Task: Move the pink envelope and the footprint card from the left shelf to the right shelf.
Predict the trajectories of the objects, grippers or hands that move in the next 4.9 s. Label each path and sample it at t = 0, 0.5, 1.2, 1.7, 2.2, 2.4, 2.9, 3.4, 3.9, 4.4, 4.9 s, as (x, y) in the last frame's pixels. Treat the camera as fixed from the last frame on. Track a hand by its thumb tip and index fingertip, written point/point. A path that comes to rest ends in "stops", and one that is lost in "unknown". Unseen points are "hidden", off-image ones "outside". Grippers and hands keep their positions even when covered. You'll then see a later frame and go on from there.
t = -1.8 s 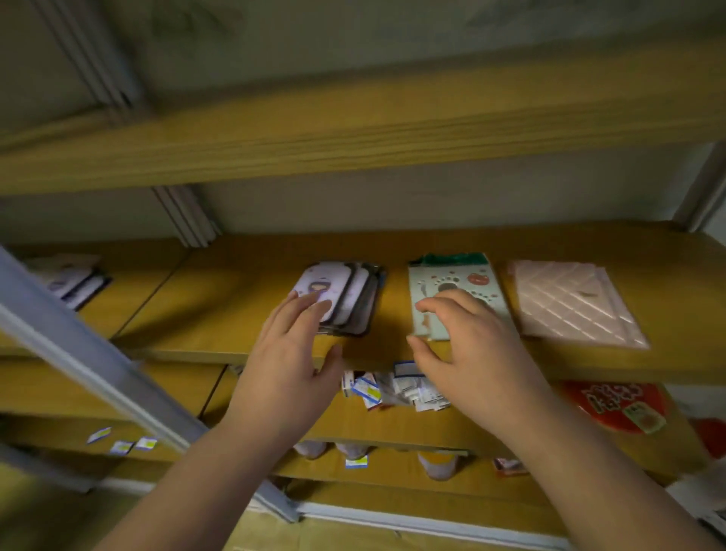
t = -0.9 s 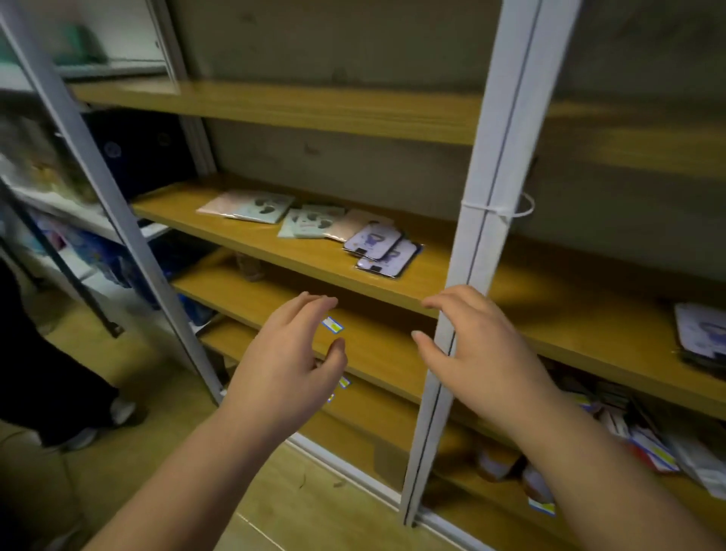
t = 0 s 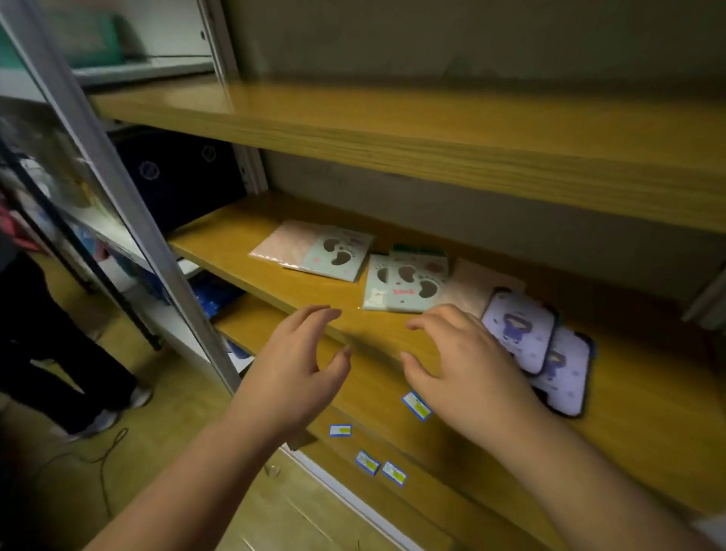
pink quilted envelope: (309, 247) (309, 247) (313, 242) (309, 242) (307, 246) (290, 239) (252, 219) (262, 228) (311, 265) (414, 400) outside
Happy Day footprint card: (337, 253) (337, 253) (337, 253) (337, 253) (337, 253) (337, 253) (324, 253) (318, 260) (406, 299) outside hidden
left hand: (353, 345)/(341, 301) (295, 249)/(288, 237) (303, 247)/(306, 236) (296, 247)/(295, 227) (303, 247)/(292, 229) (287, 237)/(283, 228) (244, 219)/(239, 206) (248, 228)/(251, 220) (289, 266)/(296, 251) (380, 412)/(404, 388) outside
right hand: (403, 352)/(405, 324) (351, 293)/(360, 275) (337, 284)/(351, 267) (332, 288)/(347, 270) (321, 280)/(337, 264) (328, 280)/(348, 266) (282, 267)/(348, 246) (319, 256)/(347, 251) (426, 313)/(458, 302) outside unknown

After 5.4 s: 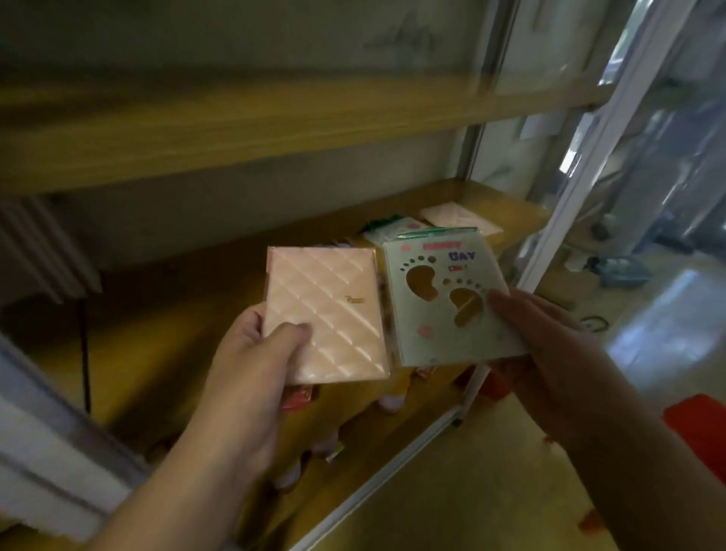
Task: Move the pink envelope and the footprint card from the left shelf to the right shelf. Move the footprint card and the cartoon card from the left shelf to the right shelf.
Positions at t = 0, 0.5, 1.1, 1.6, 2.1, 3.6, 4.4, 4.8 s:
pink quilted envelope: (327, 314) (353, 251) (419, 205) (456, 200) (467, 209) hidden hidden hidden
Happy Day footprint card: (451, 298) (469, 208) (463, 188) (532, 169) stops
left hand: (303, 319)/(292, 295) (351, 247)/(343, 235) (400, 228)/(385, 224) (445, 209)/(427, 212) (470, 204)/(460, 194) (314, 395)/(249, 354) unknown
right hand: (497, 297)/(469, 295) (483, 231)/(474, 234) (418, 220)/(422, 223) (490, 213)/(481, 201) (546, 213)/(534, 201) (367, 307)/(349, 277) outside outside

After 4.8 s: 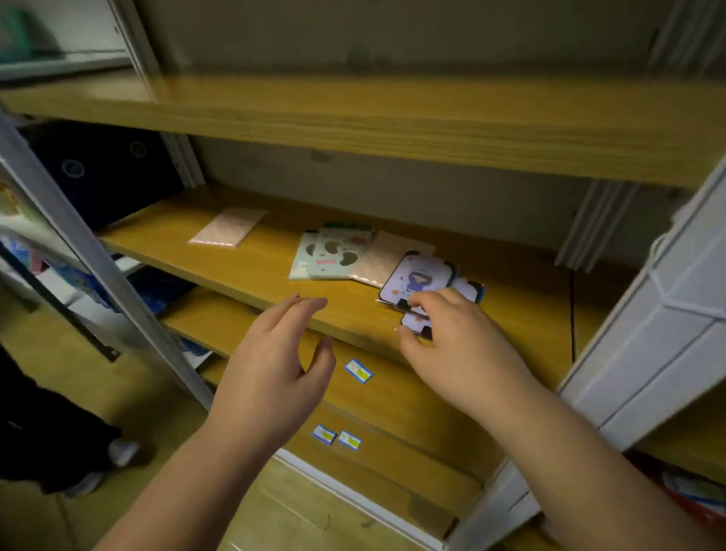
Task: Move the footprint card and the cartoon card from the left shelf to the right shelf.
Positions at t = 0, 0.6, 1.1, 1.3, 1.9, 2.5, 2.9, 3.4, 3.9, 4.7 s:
purple cartoon card: (416, 279) (419, 278) (420, 286) (411, 287) (369, 292) (364, 303) (382, 305) (439, 368) outside outside
footprint card with red bear: (339, 251) (339, 251) (339, 251) (339, 251) (333, 254) (308, 238) (296, 241) (336, 302) outside outside
left hand: (333, 338)/(329, 290) (306, 270)/(314, 244) (290, 258)/(302, 240) (307, 251)/(312, 240) (325, 257)/(319, 237) (298, 238)/(297, 228) (281, 245)/(278, 233) (313, 315)/(315, 291) outside outside
right hand: (398, 326)/(406, 294) (380, 280)/(440, 269) (381, 298)/(450, 266) (400, 275)/(436, 266) (369, 278)/(374, 272) (366, 288)/(369, 283) (388, 292)/(393, 287) (456, 358)/(462, 346) outside outside

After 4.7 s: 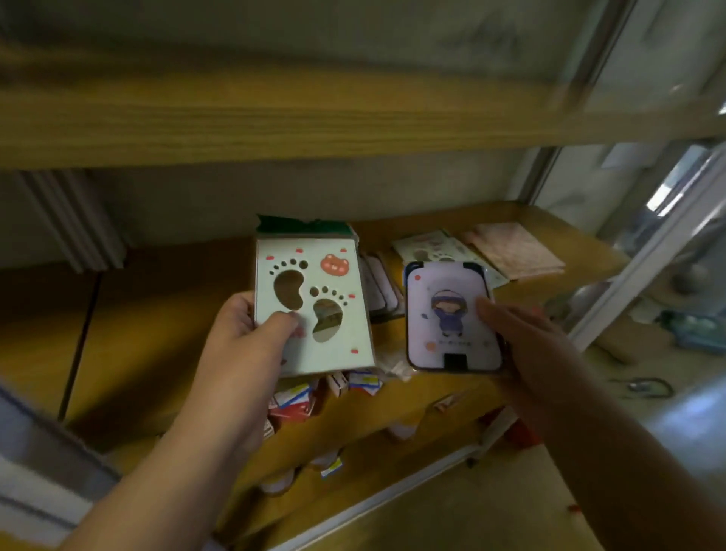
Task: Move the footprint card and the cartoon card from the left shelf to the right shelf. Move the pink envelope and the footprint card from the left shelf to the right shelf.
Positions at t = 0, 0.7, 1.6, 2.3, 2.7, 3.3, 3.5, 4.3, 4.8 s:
purple cartoon card: (451, 316) (360, 281) (351, 280) (351, 280) (351, 280) (351, 280) (351, 280) hidden hidden
footprint card with red bear: (312, 300) (300, 265) (451, 256) (445, 259) (445, 259) hidden hidden hidden hidden
left hand: (301, 313)/(283, 291) (296, 274)/(287, 252) (461, 254)/(442, 232) (450, 271)/(429, 243) (402, 293)/(367, 256) outside outside unknown
right hand: (478, 302)/(456, 305) (375, 260)/(388, 266) (546, 248)/(533, 230) (508, 260)/(490, 237) (466, 273)/(453, 246) outside/(64, 493) outside outside outside

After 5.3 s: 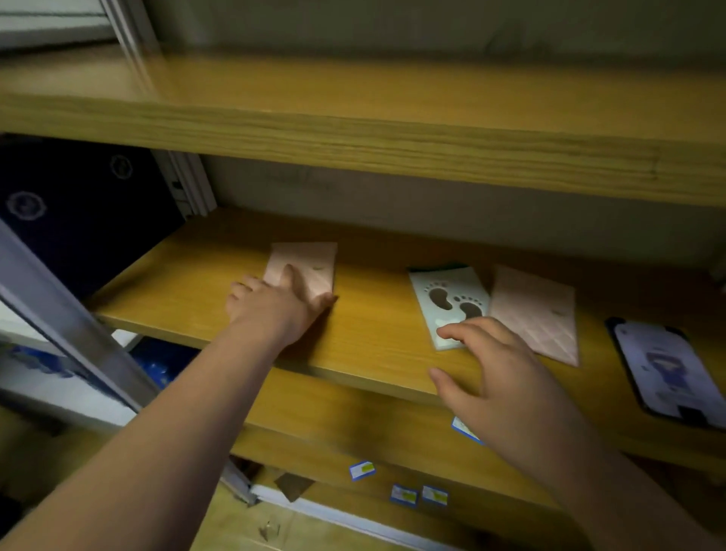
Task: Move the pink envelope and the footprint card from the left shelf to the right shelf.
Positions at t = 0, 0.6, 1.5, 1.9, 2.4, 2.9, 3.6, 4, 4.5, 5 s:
pink quilted envelope: (301, 273) (328, 292) (353, 300) (344, 299) (336, 297) (355, 308) outside outside outside outside
footprint card with white cat: (451, 303) (451, 303) (444, 299) (437, 308) (429, 305) (485, 312) outside hidden hidden outside
left hand: (332, 291)/(282, 263) (327, 296)/(312, 276) (332, 301)/(335, 286) (324, 301)/(324, 285) (315, 301)/(315, 282) (334, 314)/(330, 293) outside outside outside outside
right hand: (431, 371)/(430, 330) (448, 351)/(457, 314) (410, 315)/(474, 271) (415, 335)/(465, 285) (406, 342)/(448, 248) (506, 299)/(507, 298) outside unknown

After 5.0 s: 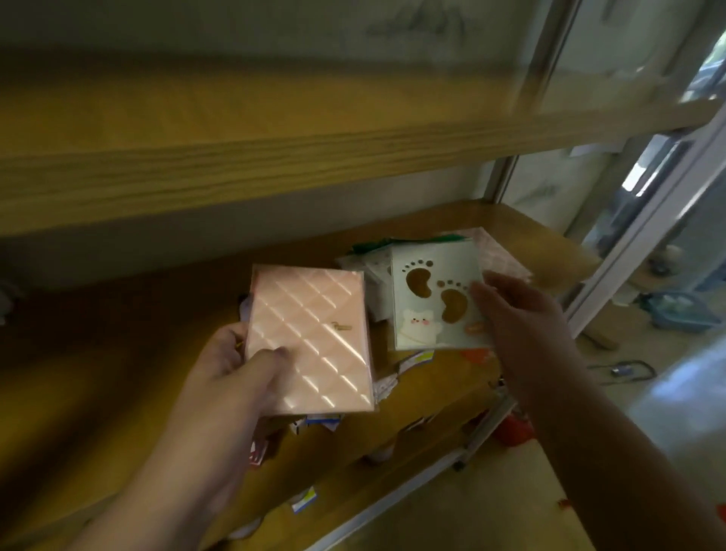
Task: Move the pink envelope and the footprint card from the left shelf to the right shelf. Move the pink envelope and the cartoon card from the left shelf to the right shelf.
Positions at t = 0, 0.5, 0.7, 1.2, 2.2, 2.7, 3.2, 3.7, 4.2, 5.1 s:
pink quilted envelope: (310, 339) (336, 307) (358, 300) (454, 258) (464, 258) (464, 258) hidden hidden hidden hidden
footprint card with white cat: (440, 294) (398, 282) (412, 277) (407, 279) (407, 279) (407, 279) hidden hidden hidden hidden
left hand: (288, 351)/(282, 330) (364, 311)/(336, 300) (392, 301)/(365, 293) (480, 249)/(458, 233) (435, 288)/(402, 257) (288, 440)/(225, 390) unknown
right hand: (477, 284)/(469, 281) (402, 270)/(406, 256) (423, 265)/(420, 244) (543, 255)/(537, 228) (489, 267)/(474, 238) (369, 369)/(346, 325) unknown

